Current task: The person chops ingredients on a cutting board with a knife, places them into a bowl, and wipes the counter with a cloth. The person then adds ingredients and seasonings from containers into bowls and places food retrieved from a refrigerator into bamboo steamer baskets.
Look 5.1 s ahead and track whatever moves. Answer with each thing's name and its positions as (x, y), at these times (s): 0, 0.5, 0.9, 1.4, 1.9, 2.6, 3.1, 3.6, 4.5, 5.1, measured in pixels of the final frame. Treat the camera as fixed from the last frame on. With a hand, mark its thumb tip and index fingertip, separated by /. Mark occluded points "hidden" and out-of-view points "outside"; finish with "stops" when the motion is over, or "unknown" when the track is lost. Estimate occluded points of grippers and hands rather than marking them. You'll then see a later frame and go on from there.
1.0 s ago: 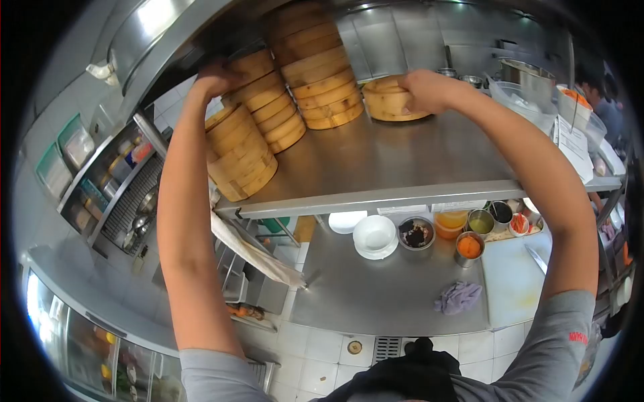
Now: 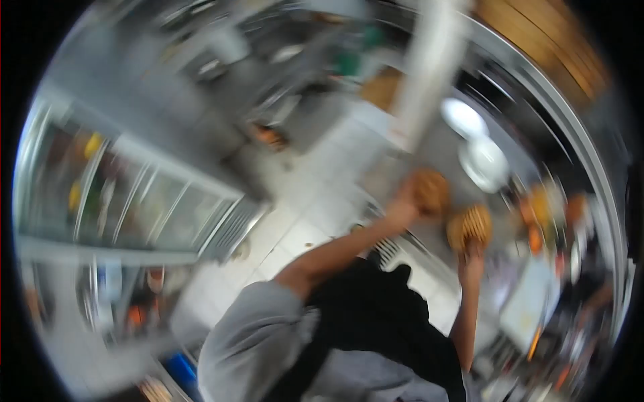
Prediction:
glass refrigerator door: (136, 199) (136, 199) (139, 275) (151, 329) (168, 368) stops
golden-brown piece of cooked meat: hidden hidden hidden hidden hidden (232, 223) (346, 257) (416, 297) (509, 252) (494, 244)
left hand: (423, 203)/(422, 185) (140, 137)/(123, 147) unknown
right hand: (463, 248)/(470, 237) (407, 222)/(402, 207) unknown

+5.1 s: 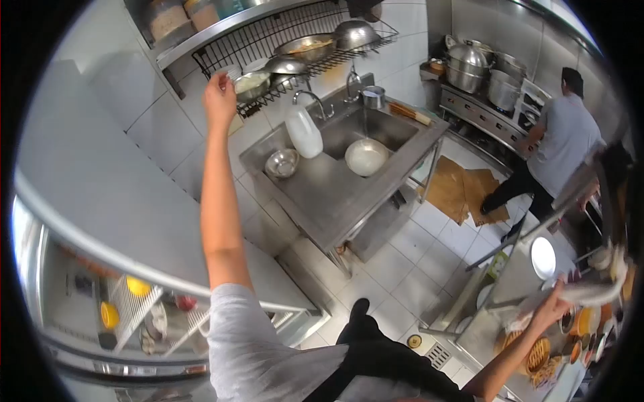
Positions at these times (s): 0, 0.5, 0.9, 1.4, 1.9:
small metal dish: (229, 73) (258, 71) (252, 74) (255, 70) (262, 42)
left hand: (230, 76)/(227, 71) (267, 63)/(260, 54) (268, 69)/(265, 69) (265, 64)/(263, 65) (268, 47)/(262, 35)
right hand: (561, 277)/(573, 275) (574, 298)/(579, 295) (573, 303)/(571, 303) (571, 291)/(571, 291) (575, 286)/(580, 286)

